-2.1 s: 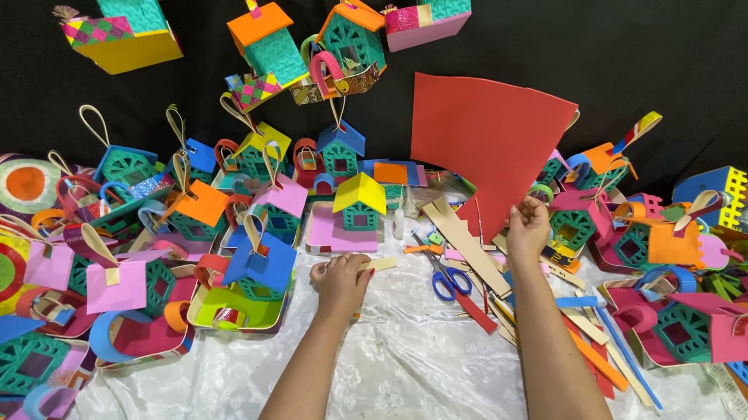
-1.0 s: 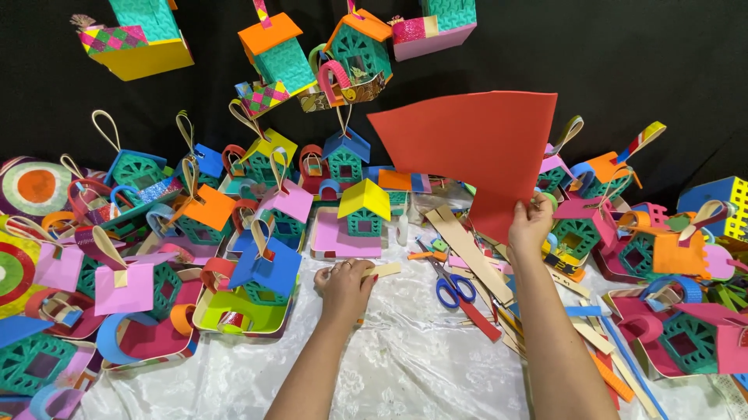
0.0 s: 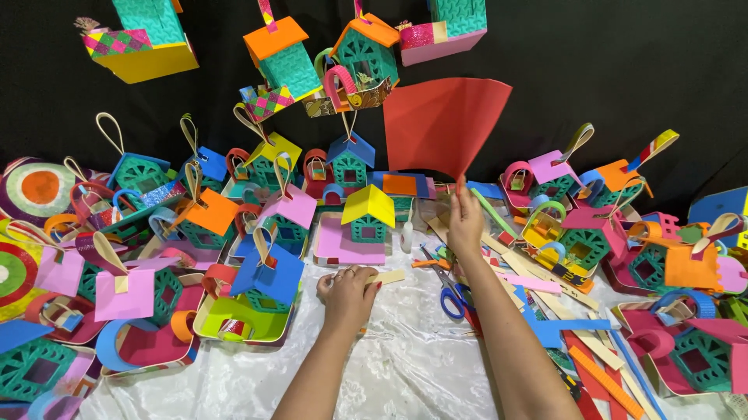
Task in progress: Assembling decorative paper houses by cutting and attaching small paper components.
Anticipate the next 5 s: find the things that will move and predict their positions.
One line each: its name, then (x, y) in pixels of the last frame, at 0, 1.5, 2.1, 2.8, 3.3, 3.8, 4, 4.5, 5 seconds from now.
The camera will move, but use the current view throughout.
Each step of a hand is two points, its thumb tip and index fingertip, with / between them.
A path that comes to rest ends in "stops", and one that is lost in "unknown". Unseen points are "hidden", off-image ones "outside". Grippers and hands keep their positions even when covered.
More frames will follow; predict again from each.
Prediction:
large red foam sheet: (446, 126) (454, 138) (456, 134) (451, 141) (403, 170) (403, 170) (403, 170) (402, 166) (451, 131)
textured blue foam piece: hidden hidden hidden hidden (524, 183) (484, 246) (486, 279) stops
long green foam strip: (492, 213) hidden hidden hidden (549, 242) (557, 294) (557, 298) (487, 321) (487, 321)
right hand: (453, 197)/(462, 174) (495, 217)/(495, 210) (507, 227)/(508, 222) (487, 160)/(488, 161) (556, 165)/(553, 173) (516, 259)/(513, 264) (513, 264)/(517, 266) (462, 249)/(472, 236) (498, 192)/(501, 182)

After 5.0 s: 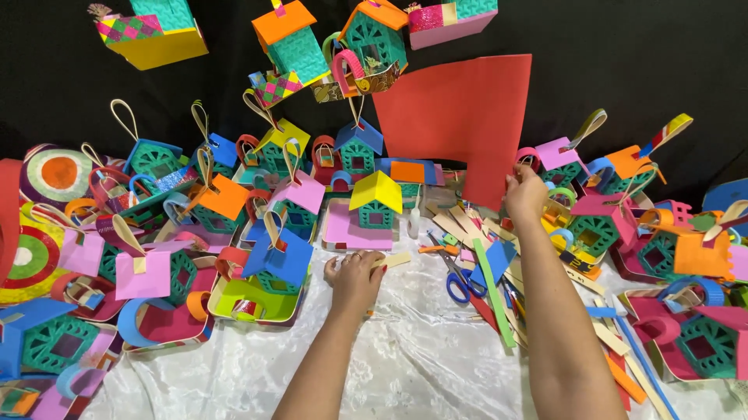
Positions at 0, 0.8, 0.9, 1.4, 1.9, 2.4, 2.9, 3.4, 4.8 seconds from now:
large red foam sheet: (462, 114) (446, 108) stops
textured blue foam piece: (497, 262) (497, 262) (497, 262) (497, 262) (479, 279) (487, 267) (441, 248) (422, 261) (413, 249)
short red foam strip: (484, 312) (484, 312) (484, 312) (484, 312) (484, 312) (484, 312) (484, 312) (484, 312) (426, 248)
left hand: (378, 269)/(382, 258) (378, 269)/(381, 259) (379, 269)/(381, 258) (377, 267)/(385, 257) (385, 272)/(393, 262) (390, 277)/(395, 264) (413, 276)/(416, 271) (408, 277)/(406, 259) (406, 271)/(409, 247)
right hand: (508, 176)/(511, 166) (495, 182)/(495, 168) (492, 187)/(492, 173) (498, 248)/(505, 234) (492, 282)/(493, 267) (498, 268)/(498, 250) (465, 268)/(452, 255) (444, 291)/(435, 282) (427, 250)/(435, 239)

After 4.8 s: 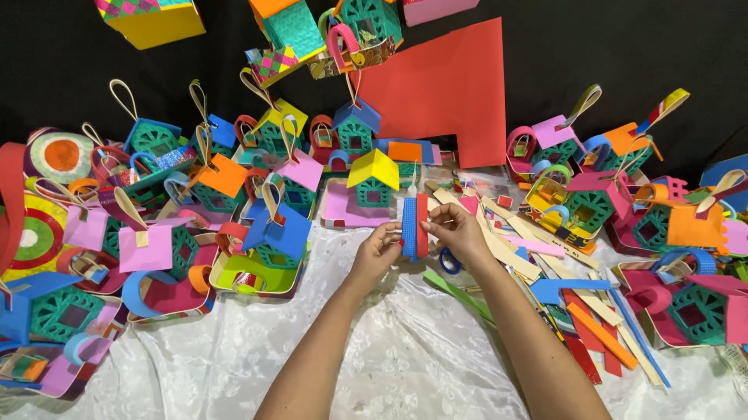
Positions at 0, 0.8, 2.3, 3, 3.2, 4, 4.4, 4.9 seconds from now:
textured blue foam piece: (409, 228) (400, 222) (409, 222) (415, 216) (418, 214) (415, 215) (407, 210) (395, 218)
short red foam strip: (422, 225) (412, 224) (418, 230) (421, 226) (422, 225) (417, 226) (406, 225) (392, 225)
left hand: (401, 247)/(405, 224) (402, 248)/(398, 215) (405, 255)/(405, 217) (401, 253)/(396, 218) (396, 246)/(394, 218) (390, 234)/(385, 220) (401, 233)/(393, 213) (391, 227)/(388, 219)
right hand: (422, 226)/(430, 216) (409, 231)/(421, 189) (425, 223)/(434, 197) (435, 215)/(445, 198) (435, 216)/(450, 191) (430, 222)/(443, 197) (427, 224)/(433, 209) (409, 239)/(416, 233)

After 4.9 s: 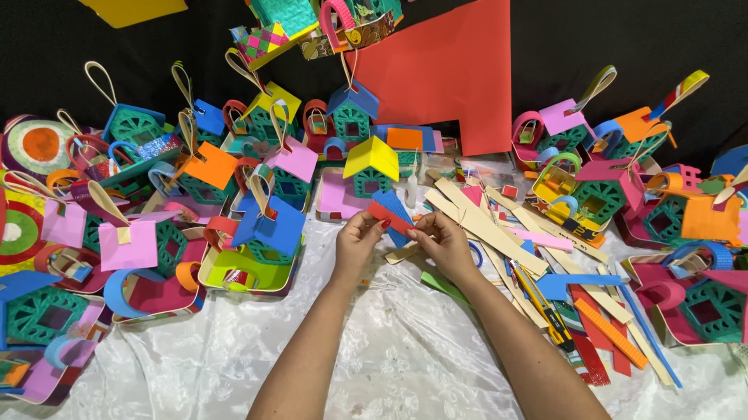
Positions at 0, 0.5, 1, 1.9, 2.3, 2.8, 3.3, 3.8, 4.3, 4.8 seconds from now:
right hand: (409, 233)/(416, 227) (403, 234)/(412, 225) (400, 237)/(408, 227) (407, 234)/(411, 223) (401, 240)/(411, 225) (401, 239)/(409, 224) (411, 231)/(411, 219) (408, 237)/(415, 216) (398, 241)/(405, 221) (400, 240)/(403, 215)

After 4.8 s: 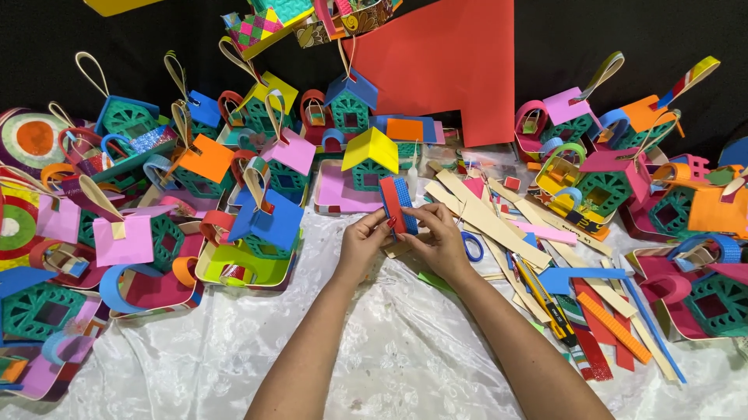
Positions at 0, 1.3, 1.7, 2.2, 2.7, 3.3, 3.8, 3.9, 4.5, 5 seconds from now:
textured blue foam piece: (404, 203) (398, 201) (380, 188) (380, 181) (374, 176) (382, 178) (381, 179) (380, 179) (379, 178) (379, 185)
short red foam strip: (393, 207) (404, 227) (399, 228) (416, 288) stops
blue-handled scissors: (471, 245) (454, 236) (457, 242) (459, 196) (414, 232) (409, 236) stops
left hand: (395, 221)/(395, 205) (392, 220)/(395, 208) (379, 207)/(375, 197) (384, 209)/(370, 187) (375, 204)/(364, 188) (381, 205)/(372, 190) (380, 206)/(370, 189) (380, 206)/(370, 189) (378, 206)/(369, 189) (373, 201)/(373, 199)
right hand: (399, 235)/(403, 209) (455, 249)/(463, 228) (461, 261)/(467, 241) (444, 227)/(447, 190) (411, 258)/(404, 239) (405, 262)/(403, 244) (402, 263)/(401, 244) stops

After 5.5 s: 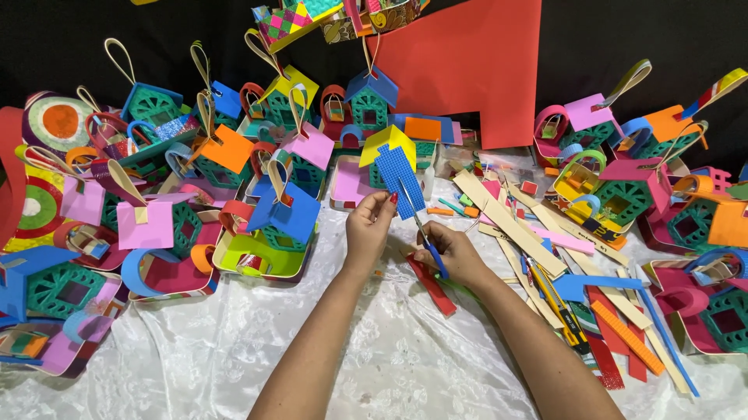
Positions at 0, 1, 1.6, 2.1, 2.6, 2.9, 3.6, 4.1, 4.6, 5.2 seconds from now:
textured blue foam piece: (400, 182) (402, 192) (401, 201) (402, 203) (391, 198) (398, 203) (406, 205) (381, 196) (411, 210) (414, 209)
blue-handled scissors: (422, 233) (420, 236) (417, 240) (418, 240) (412, 241) (416, 241) (420, 239) (405, 241) (421, 237) (423, 237)
left hand: (395, 197)/(396, 199) (395, 197)/(397, 202) (388, 197)/(390, 208) (389, 197)/(392, 209) (378, 192)/(379, 203) (389, 196)/(390, 211) (397, 197)/(397, 215) (369, 188)/(369, 205) (401, 203)/(396, 222) (403, 205)/(400, 223)
right hand: (410, 256)/(416, 244) (404, 256)/(413, 246) (402, 262)/(410, 249) (403, 261)/(411, 247) (398, 262)/(405, 252) (399, 257)/(404, 250) (401, 257)/(411, 251) (394, 259)/(398, 260) (402, 246)/(408, 238) (401, 248)/(412, 240)

